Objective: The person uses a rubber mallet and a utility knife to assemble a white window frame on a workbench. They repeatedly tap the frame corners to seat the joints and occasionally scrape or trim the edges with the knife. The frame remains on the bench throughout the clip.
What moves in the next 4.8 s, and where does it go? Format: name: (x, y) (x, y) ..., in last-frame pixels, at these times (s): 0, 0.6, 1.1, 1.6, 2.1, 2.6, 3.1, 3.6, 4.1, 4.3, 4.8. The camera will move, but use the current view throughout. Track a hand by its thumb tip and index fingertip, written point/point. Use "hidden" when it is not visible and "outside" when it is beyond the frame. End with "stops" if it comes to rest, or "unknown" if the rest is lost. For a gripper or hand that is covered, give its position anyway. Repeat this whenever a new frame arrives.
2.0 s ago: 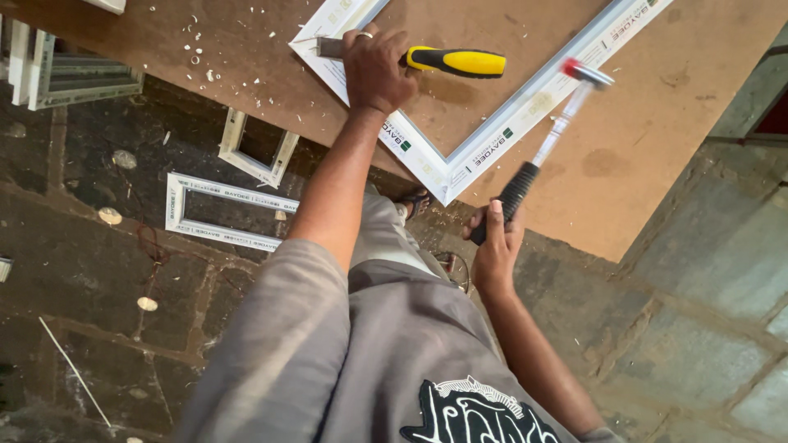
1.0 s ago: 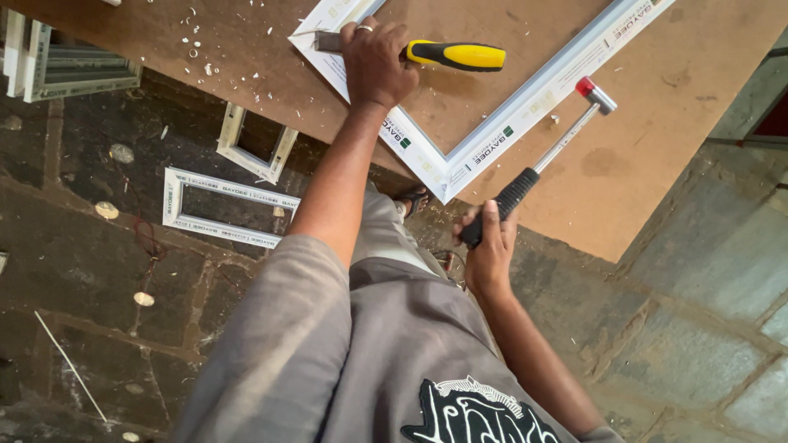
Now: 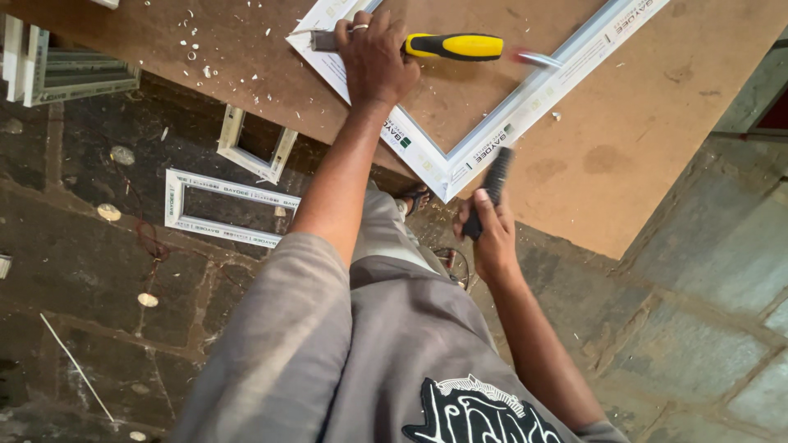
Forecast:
red-tipped mallet with black grip: (506, 148) (521, 142) (530, 148) (523, 150) (501, 149) (510, 151) (503, 136) (516, 143) (529, 149) (527, 144) (514, 136)

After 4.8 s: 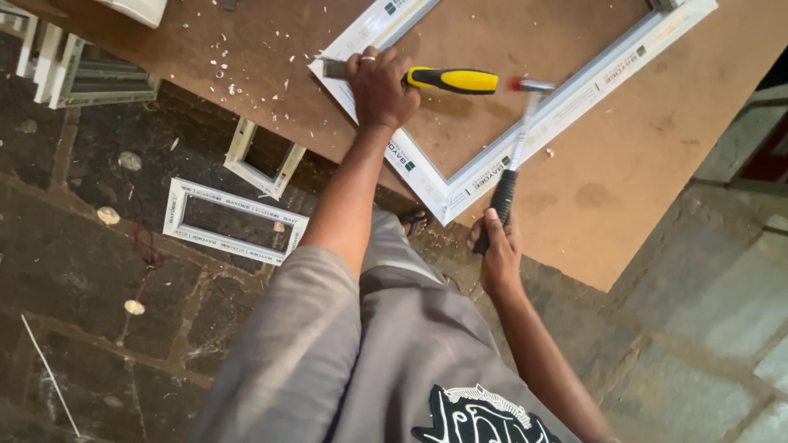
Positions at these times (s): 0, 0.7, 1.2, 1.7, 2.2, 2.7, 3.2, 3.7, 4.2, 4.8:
yellow and black handled chisel: (414, 76) (411, 74) (408, 71) (418, 77) (429, 102) (434, 112) (437, 112) (432, 104) (407, 81) (384, 68)
red-tipped mallet with black grip: (511, 169) (521, 174) (496, 175) (522, 192) (544, 200) (506, 191) (528, 214) (568, 208) (554, 179) (567, 236)
left hand: (407, 81)/(406, 74) (404, 77)/(403, 72) (402, 75)/(402, 72) (414, 80)/(413, 72) (426, 103)/(423, 97) (431, 115)/(430, 107) (433, 115)/(433, 108) (427, 107)/(426, 102) (404, 86)/(402, 75) (381, 63)/(380, 62)
right hand: (488, 213)/(484, 216) (487, 214)/(484, 218) (481, 221)/(479, 225) (497, 235)/(501, 239) (511, 236)/(512, 243) (487, 234)/(485, 239) (500, 244)/(495, 251) (520, 232)/(512, 237) (526, 215)/(525, 219) (545, 249)/(539, 253)

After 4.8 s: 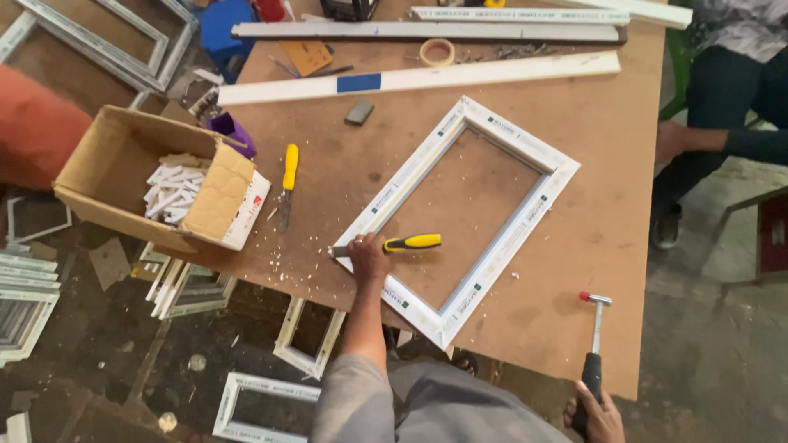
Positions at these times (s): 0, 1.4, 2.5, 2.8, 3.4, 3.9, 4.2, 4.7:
yellow and black handled chisel: (389, 246) (392, 245) (383, 245) (394, 245) (412, 243) stops
red-tipped mallet with black grip: (593, 357) (586, 329) outside (709, 379) (533, 288) (502, 302) (543, 300) (535, 300)
left hand: (386, 243)/(385, 243) (396, 246)/(389, 241) (389, 245)/(384, 244) (403, 246)/(387, 233) (411, 244)/(407, 241) (413, 245)/(409, 241) (410, 242)/(406, 240) (410, 239)/(407, 240)
right hand: (577, 375)/(575, 382) (589, 329)/(599, 329) outside (686, 382)/(676, 385) (535, 324)/(529, 327) (503, 340)/(502, 344) (520, 335)/(520, 337) (515, 335)/(514, 340)

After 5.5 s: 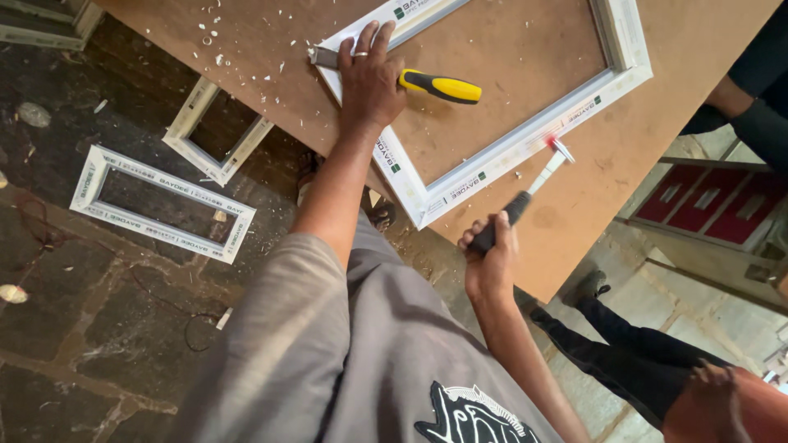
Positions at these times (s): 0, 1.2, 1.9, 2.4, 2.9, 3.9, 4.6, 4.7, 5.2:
yellow and black handled chisel: (400, 76) (397, 76) (361, 63) (348, 90) (337, 128) (208, 205) (208, 202) (196, 202) (238, 209)
red-tipped mallet with black grip: (526, 196) (479, 175) (495, 213) (487, 232) (488, 230) (474, 229) (461, 236) (458, 240) (476, 249)
left hand: (400, 72)/(397, 72) (394, 73)/(394, 67) (370, 55)/(357, 57) (392, 77)/(382, 83) (379, 118)/(376, 103) (226, 212)/(211, 197) (223, 206)/(219, 192) (214, 205)/(210, 191) (261, 221)/(238, 216)
right hand: (502, 214)/(489, 218) (465, 215)/(457, 214) (471, 248)/(471, 242) (458, 249)/(459, 250) (461, 245)/(461, 246) (442, 235)/(438, 241) (431, 242)/(427, 249) (429, 246)/(425, 259) (438, 256)/(439, 269)

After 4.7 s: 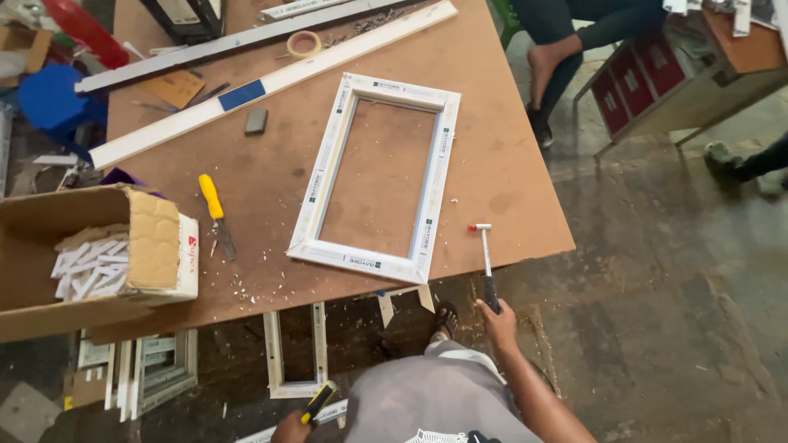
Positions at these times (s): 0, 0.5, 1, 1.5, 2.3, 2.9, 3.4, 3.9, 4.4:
yellow and black handled chisel: (310, 412) (338, 391) (358, 343) (387, 298) (367, 379) (358, 386) (273, 329) (293, 298) (308, 332)
red-tipped mallet with black grip: (488, 271) (503, 264) (512, 245) (510, 226) (410, 197) (421, 195) (456, 229) (483, 265) (485, 245)
white rectangular window frame: (378, 176) (378, 176) (378, 176) (383, 228) (381, 210) (391, 215) (404, 208) (397, 200) (397, 200)
left hand: (322, 403)/(314, 397) (357, 385)/(342, 397) (382, 335)/(369, 344) (413, 286)/(400, 299) (385, 346)/(376, 363) (374, 361)/(368, 373) (298, 309)/(285, 317) (310, 293)/(294, 308) (326, 329)/(308, 338)
right hand: (474, 294)/(483, 305) (485, 294)/(497, 302) (507, 274)/(518, 277) (515, 259)/(524, 258) (427, 216)/(425, 197) (439, 220)/(450, 210) (469, 266)/(474, 259) (480, 297)/(489, 304) (493, 278)/(498, 282)

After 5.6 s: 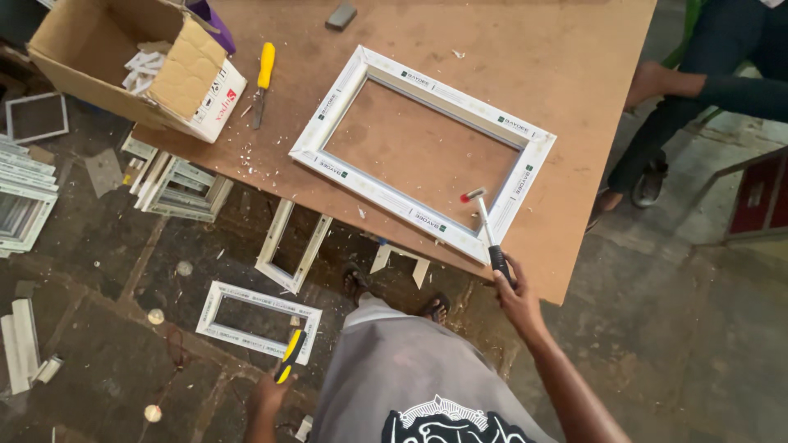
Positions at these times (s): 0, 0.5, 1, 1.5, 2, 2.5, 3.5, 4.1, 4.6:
yellow and black handled chisel: (284, 369) (307, 303) (336, 227) (392, 172) (403, 172) (402, 166) stops
red-tipped mallet with black grip: (491, 242) (488, 253) (484, 257) (466, 265) (467, 272) (480, 257) (476, 274) stops
left hand: (307, 362)/(285, 355) (323, 299)/(302, 301) (349, 227)/(334, 223) (396, 179)/(397, 157) (401, 175)/(408, 151) (404, 173)/(399, 154) (413, 175)/(409, 154) (404, 165)/(401, 140) (404, 173)/(397, 156)
right hand: (494, 273)/(499, 254) (488, 287)/(496, 265) (479, 293)/(493, 274) (458, 302)/(475, 287) (453, 308)/(477, 294) (456, 291)/(481, 282) (459, 308)/(482, 297) stops

